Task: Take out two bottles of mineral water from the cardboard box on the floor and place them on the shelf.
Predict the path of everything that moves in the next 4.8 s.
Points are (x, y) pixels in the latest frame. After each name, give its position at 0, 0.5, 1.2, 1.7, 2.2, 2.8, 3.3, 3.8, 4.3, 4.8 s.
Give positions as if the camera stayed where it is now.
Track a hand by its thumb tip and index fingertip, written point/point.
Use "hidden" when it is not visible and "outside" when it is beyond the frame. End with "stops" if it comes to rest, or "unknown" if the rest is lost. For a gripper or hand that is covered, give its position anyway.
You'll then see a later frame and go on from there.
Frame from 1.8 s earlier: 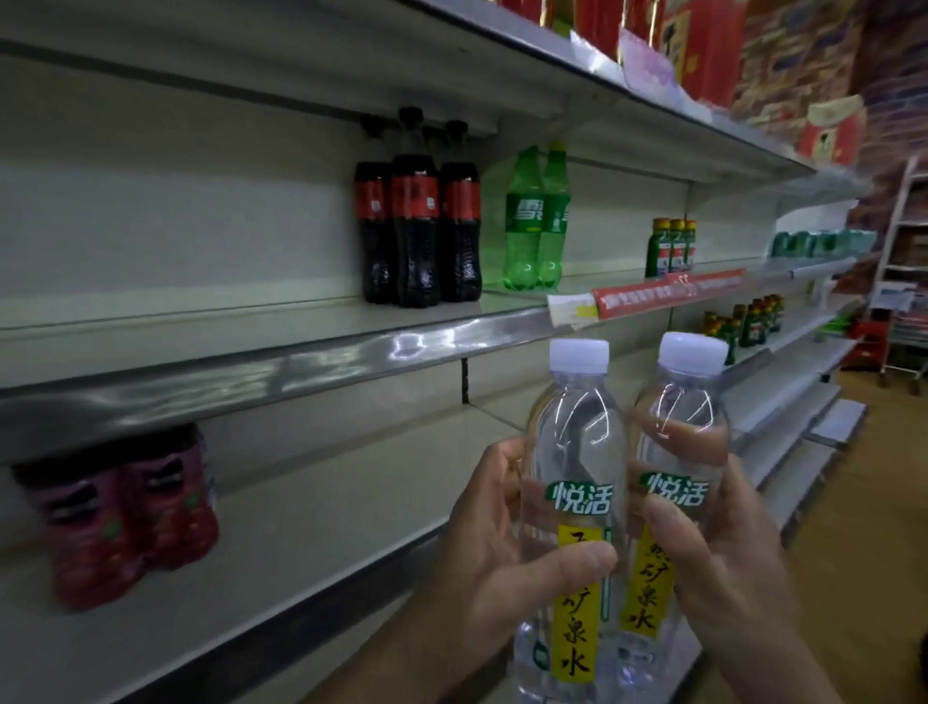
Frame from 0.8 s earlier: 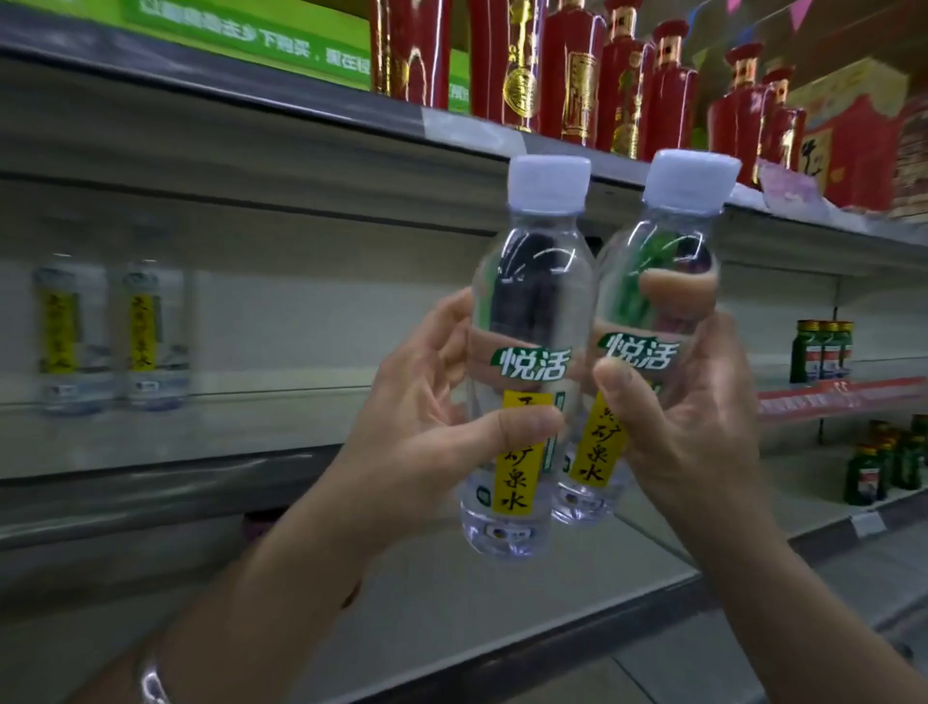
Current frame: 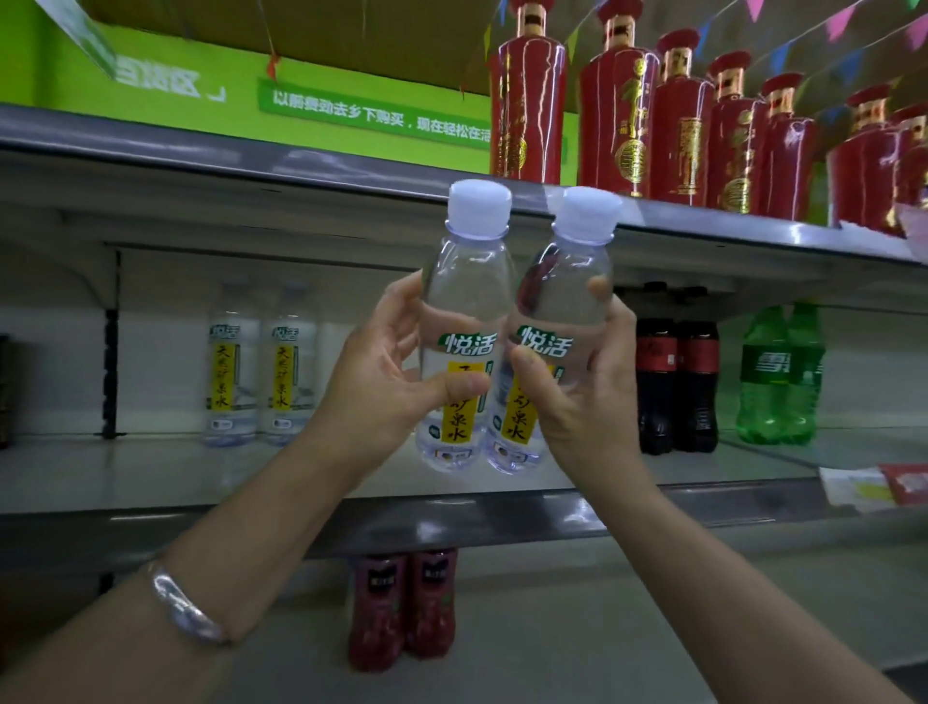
clear water bottle with yellow label: (464, 334) (380, 348) (354, 363) (343, 370) stops
clear water bottle with yellow label: (548, 337) (452, 352) (408, 365) (392, 370) stops
left hand: (494, 382)/(463, 278) (412, 376)/(379, 297) (374, 361)/(350, 314) (364, 361)/(332, 326) (373, 361)/(341, 323) (370, 420)/(325, 359) (359, 414)/(324, 375) (360, 413)/(321, 373) (356, 412)/(324, 370) (354, 409)/(328, 365)
right hand: (510, 344)/(572, 280) (416, 358)/(468, 309) (382, 343)/(420, 319) (373, 344)/(396, 329) (381, 347)/(392, 336) (370, 422)/(378, 402) (372, 426)/(395, 396) (367, 422)/(397, 393) (368, 420)/(403, 394) (370, 417)/(407, 395)

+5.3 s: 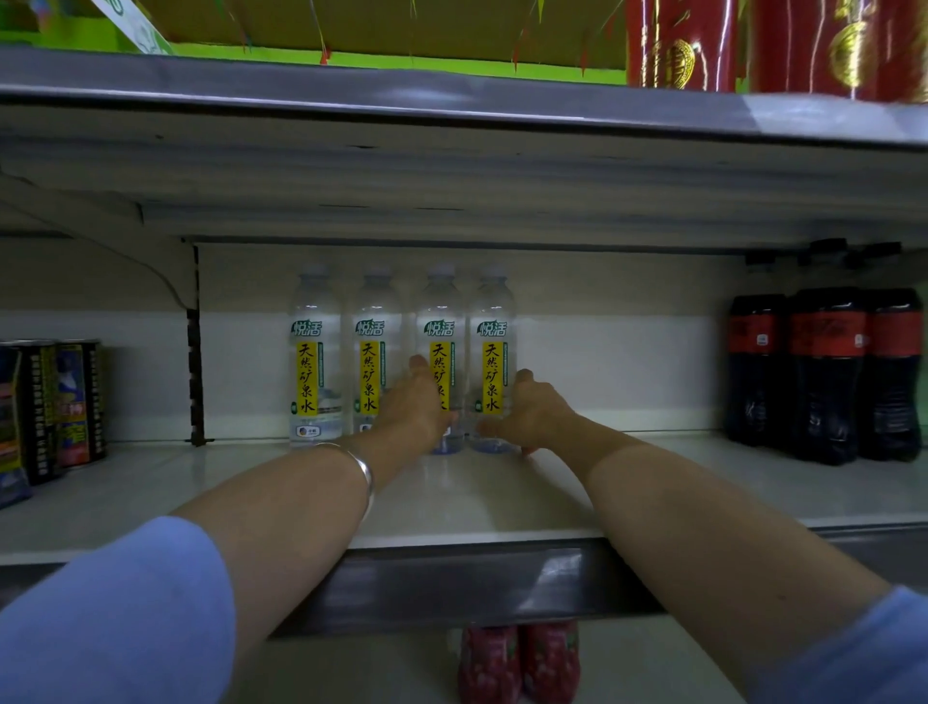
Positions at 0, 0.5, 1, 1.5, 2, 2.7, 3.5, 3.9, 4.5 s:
left hand: (450, 413)/(423, 372) (449, 411)/(423, 372) (439, 403)/(420, 373) (430, 390)/(421, 375) (432, 411)/(417, 380) (422, 413)/(413, 371) (435, 398)/(405, 351) (455, 398)/(432, 370) (478, 390)/(474, 399)
right hand: (471, 422)/(509, 391) (479, 426)/(512, 390) (477, 424)/(515, 388) (480, 422)/(520, 389) (477, 424)/(518, 391) (482, 416)/(518, 379) (516, 425)/(557, 384) (504, 430)/(545, 378) (532, 457)/(552, 434)

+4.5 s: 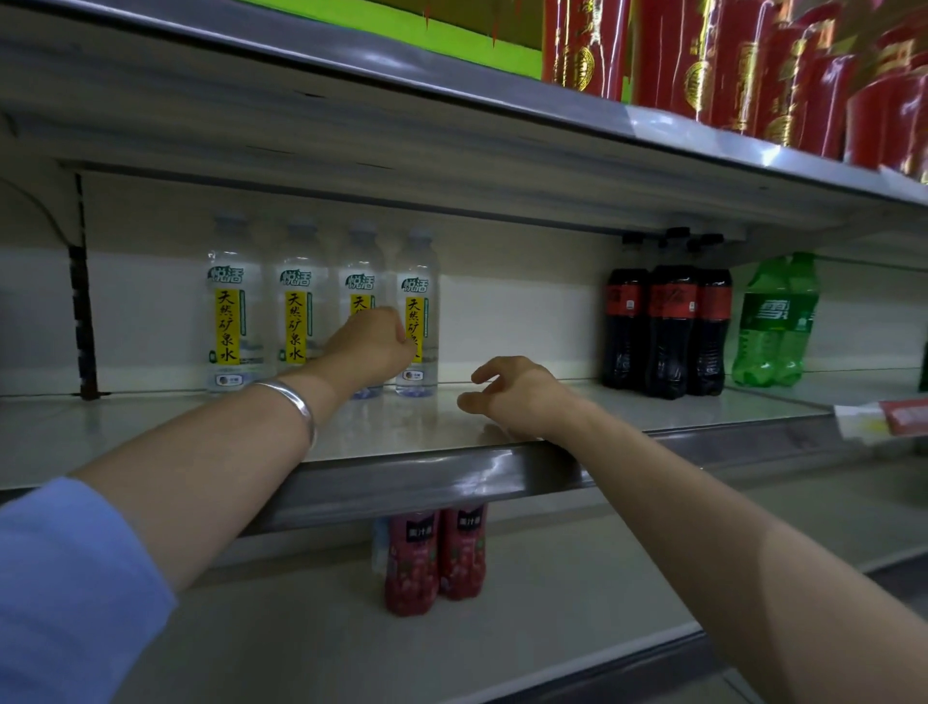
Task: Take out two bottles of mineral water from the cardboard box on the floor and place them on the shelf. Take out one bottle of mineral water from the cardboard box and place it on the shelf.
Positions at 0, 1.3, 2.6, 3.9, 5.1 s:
left hand: (406, 341)/(403, 349) (500, 413)/(487, 381) outside/(699, 507) outside outside
right hand: (455, 395)/(470, 378) (508, 431)/(517, 387) (694, 690)/(714, 493) outside outside

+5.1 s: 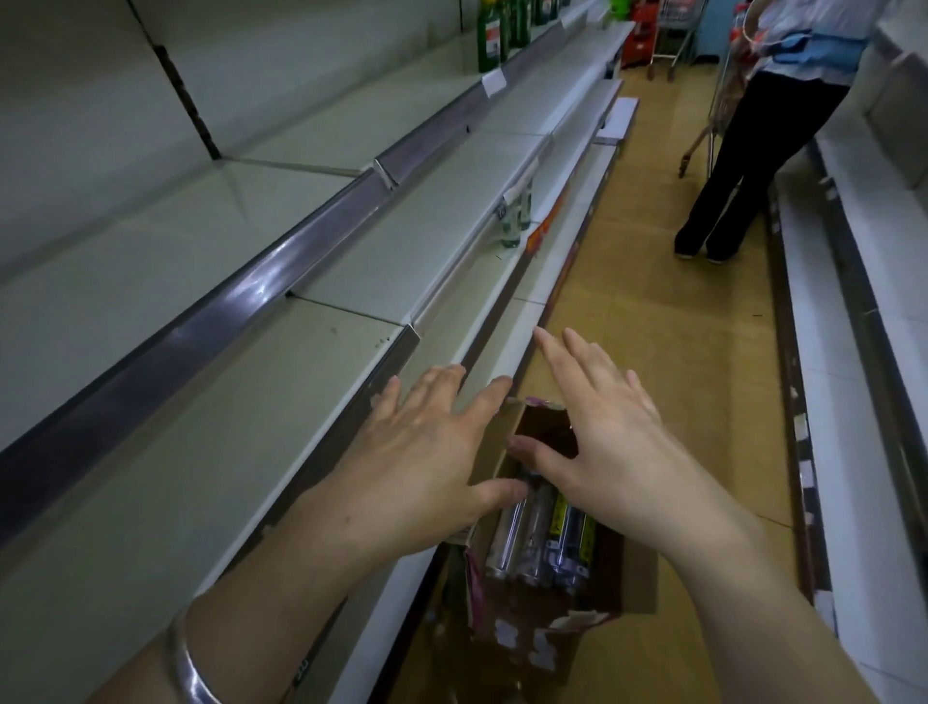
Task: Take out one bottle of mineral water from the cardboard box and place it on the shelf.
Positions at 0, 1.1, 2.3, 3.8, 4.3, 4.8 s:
clear water bottle with yellow label: (567, 449) (567, 449) (568, 448) (551, 453) (552, 427) (511, 394)
left hand: (533, 477)/(515, 356) (560, 494)/(541, 414) (549, 500)/(529, 438) (540, 477)/(514, 413) (537, 487)/(508, 404) (537, 425)/(522, 350)
right hand: (504, 435)/(539, 309) (561, 479)/(580, 418) (590, 462)/(600, 421) (549, 418)/(558, 405) (544, 398)/(555, 373) (489, 331)/(527, 329)

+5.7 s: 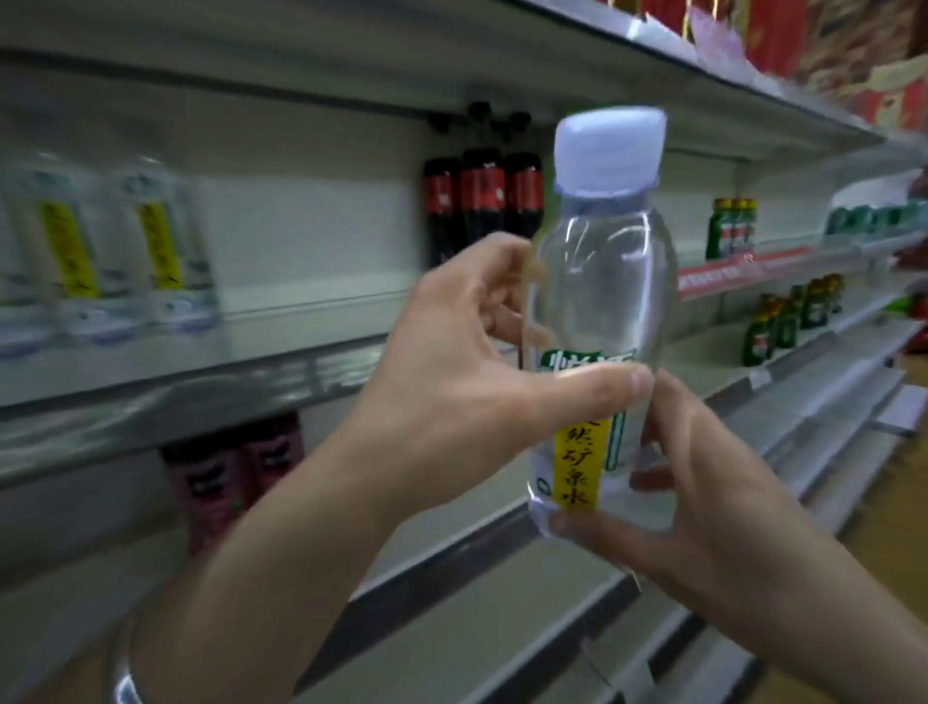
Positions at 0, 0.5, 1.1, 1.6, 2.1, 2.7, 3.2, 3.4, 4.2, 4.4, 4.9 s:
clear water bottle with yellow label: (594, 334) (341, 51) (66, 120) outside outside outside outside outside outside stops
left hand: (645, 392)/(602, 293) (427, 118)/outside (138, 120)/(112, 50) outside outside outside outside outside outside outside outside
right hand: (545, 547)/(569, 365) (335, 315)/(380, 165) (111, 297)/(139, 199) outside/(11, 253) outside outside outside outside outside outside outside

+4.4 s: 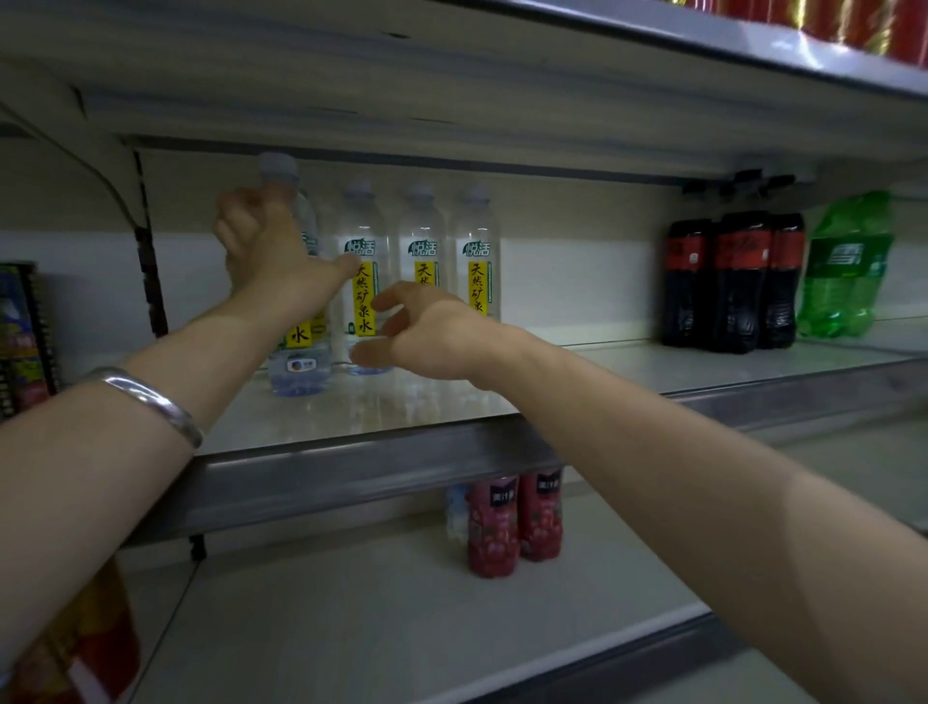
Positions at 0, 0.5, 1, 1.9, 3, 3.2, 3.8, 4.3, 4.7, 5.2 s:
left hand: (355, 252)/(288, 190) (369, 238)/(352, 213) (569, 317)/(558, 279) (924, 535)/(883, 446) outside outside outside outside outside outside
right hand: (346, 353)/(371, 302) (409, 337)/(430, 284) (504, 366)/(512, 299) (795, 605)/(811, 487) outside outside outside outside outside outside

